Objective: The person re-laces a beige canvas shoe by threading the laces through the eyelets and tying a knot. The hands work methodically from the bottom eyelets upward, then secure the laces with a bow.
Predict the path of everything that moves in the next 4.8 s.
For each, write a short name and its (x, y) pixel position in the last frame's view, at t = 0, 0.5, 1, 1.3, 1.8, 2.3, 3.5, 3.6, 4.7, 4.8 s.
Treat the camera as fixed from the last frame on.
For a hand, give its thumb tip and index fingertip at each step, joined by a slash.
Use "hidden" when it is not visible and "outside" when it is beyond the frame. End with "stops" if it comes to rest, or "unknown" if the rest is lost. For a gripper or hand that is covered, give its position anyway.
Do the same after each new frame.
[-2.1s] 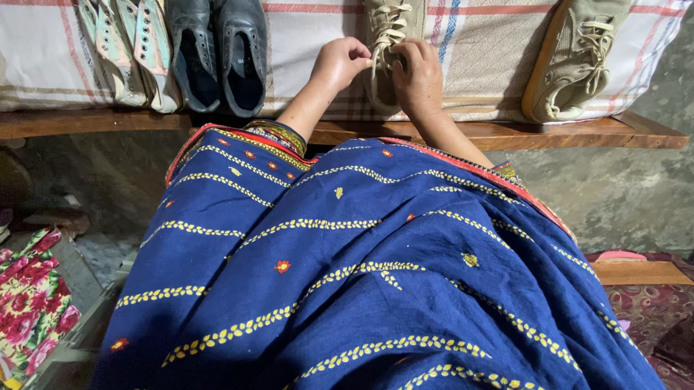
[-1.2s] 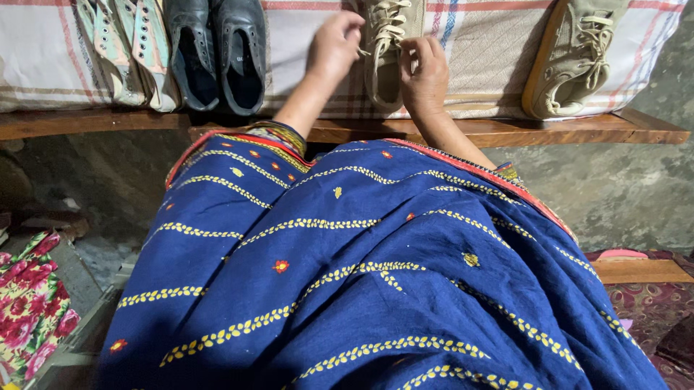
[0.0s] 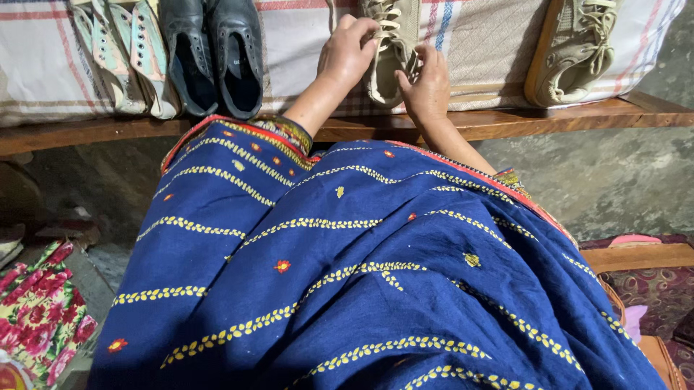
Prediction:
beige canvas shoe: (391, 35) (384, 31) (364, 36) (364, 36) (366, 38) (365, 37) (361, 37) (360, 35) (366, 41) (366, 41)
beige shoelace: (386, 26) (379, 24) (362, 30) (357, 29) (361, 30) (362, 34) (356, 32) (356, 31) (359, 33) (361, 33)
left hand: (377, 42)/(377, 32) (375, 51)/(377, 48) (390, 77)/(395, 68) (388, 91)/(393, 77) (369, 61)/(370, 63) (372, 58)/(370, 59) (370, 57)/(369, 54) (370, 58)/(368, 56) (339, 41)/(337, 37) (349, 50)/(342, 48)
right hand: (400, 73)/(420, 52) (411, 90)/(415, 75) (411, 48)/(401, 34) (416, 32)/(377, 50) (388, 57)/(392, 51) (379, 59)/(385, 52) (382, 54)/(382, 49) (384, 51)/(386, 47) (415, 36)/(414, 35) (390, 46)/(395, 41)

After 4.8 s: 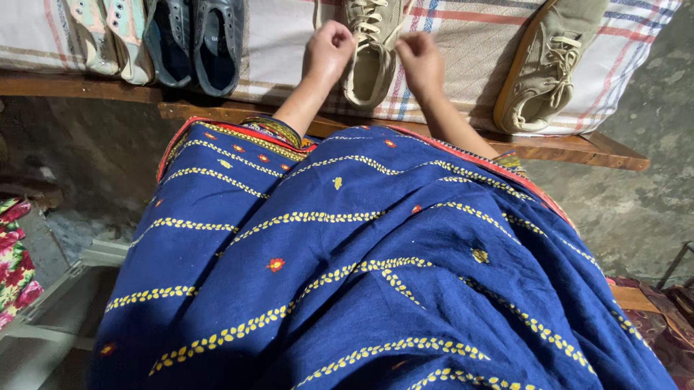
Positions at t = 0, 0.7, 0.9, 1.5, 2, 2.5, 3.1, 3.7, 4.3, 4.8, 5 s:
left hand: (355, 40)/(347, 38) (361, 58)/(350, 50) (363, 61)/(353, 52) (369, 65)/(351, 56) (366, 66)/(356, 18) (367, 65)/(359, 26) (368, 65)/(364, 26) (368, 61)/(360, 25) (367, 62)/(365, 33) stops
right hand: (397, 41)/(402, 36) (395, 64)/(415, 76) (413, 51)/(428, 68) (419, 42)/(423, 42) (378, 27)/(378, 26) (400, 32)/(402, 27) (376, 37)/(382, 32) (405, 30)/(409, 22) (388, 31)/(388, 30) (386, 28)/(387, 26) (379, 40)/(383, 37)

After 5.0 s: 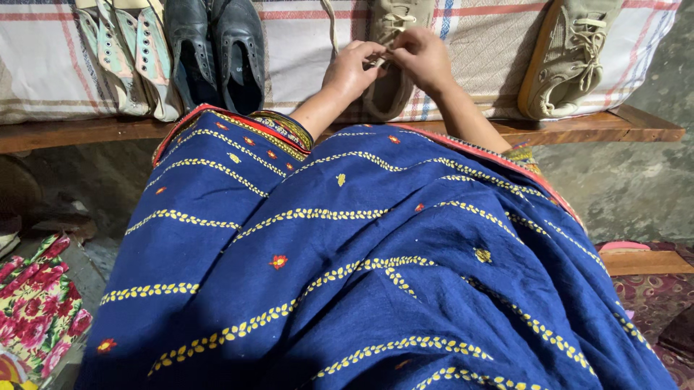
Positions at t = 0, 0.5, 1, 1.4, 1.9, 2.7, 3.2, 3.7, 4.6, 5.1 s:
left hand: (382, 71)/(382, 49) (389, 73)/(375, 48) (388, 74)/(375, 44) (385, 72)/(374, 43) (387, 76)/(373, 44) (386, 75)/(374, 46) (375, 74)/(369, 49) (339, 29)/(335, 29) (353, 11)/(351, 10) (380, 40)/(376, 33)
right hand: (394, 51)/(398, 48) (387, 47)/(393, 46) (401, 43)/(401, 26) (425, 33)/(429, 18) (387, 47)/(389, 43) (389, 43)/(391, 41) (409, 47)/(417, 41) (424, 53)/(420, 46) (478, 45)/(478, 38) (417, 16)/(420, 8)

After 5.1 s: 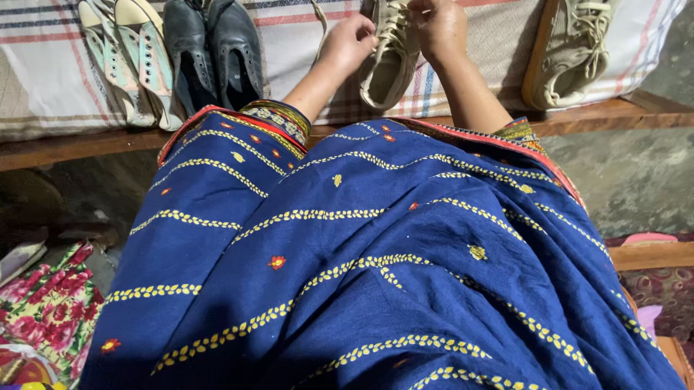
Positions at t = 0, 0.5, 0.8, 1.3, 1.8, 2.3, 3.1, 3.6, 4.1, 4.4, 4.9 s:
left hand: (375, 38)/(371, 31) (387, 59)/(372, 1) (377, 62)/(377, 19) (388, 55)/(371, 7) (383, 55)/(372, 11) (389, 62)/(375, 14) (364, 33)/(358, 31) (369, 74)/(366, 67) (377, 82)/(366, 73) stops
right hand: (411, 11)/(413, 3) (406, 16)/(405, 8) (402, 4)/(412, 13) (424, 15)/(427, 10) (421, 82)/(422, 77) (452, 70)/(457, 51) (402, 43)/(404, 38) (404, 25)/(410, 24) (411, 42)/(413, 38) (405, 41)/(408, 34) (414, 22)/(418, 27)

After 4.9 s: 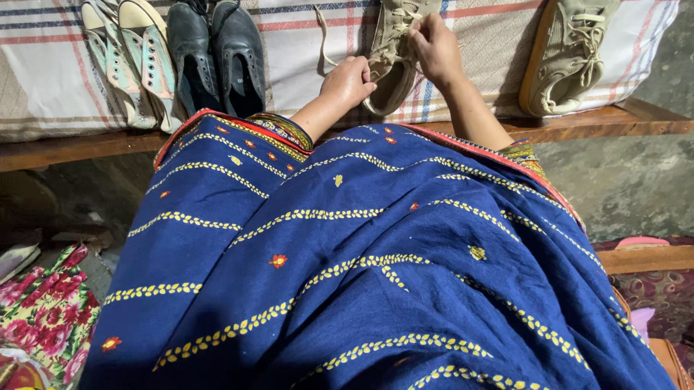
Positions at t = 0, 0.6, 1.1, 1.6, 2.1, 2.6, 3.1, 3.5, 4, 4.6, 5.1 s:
right hand: (412, 31)/(416, 36) (408, 38)/(409, 32) (416, 41)/(418, 38) (416, 35)/(418, 30) (415, 32)/(414, 22) (418, 34)/(413, 22) (424, 30)/(424, 22) (440, 39)/(439, 25) (429, 27)/(432, 30) (431, 33)/(437, 31) (427, 32)/(428, 17)

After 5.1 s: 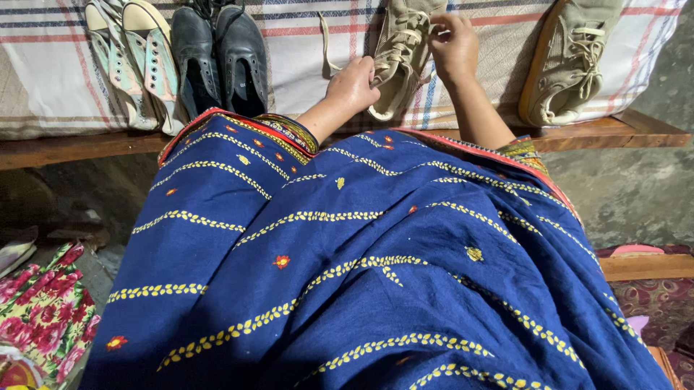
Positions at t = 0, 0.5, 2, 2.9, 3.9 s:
left hand: (373, 90)/(368, 78) (372, 88)/(367, 76) (380, 81)/(363, 71) (378, 79)/(364, 54) (390, 63)/(385, 33)
right hand: (430, 37)/(432, 22) (434, 22)/(436, 22) (413, 70)/(419, 65) (422, 65)/(424, 54) (410, 67)/(416, 68)

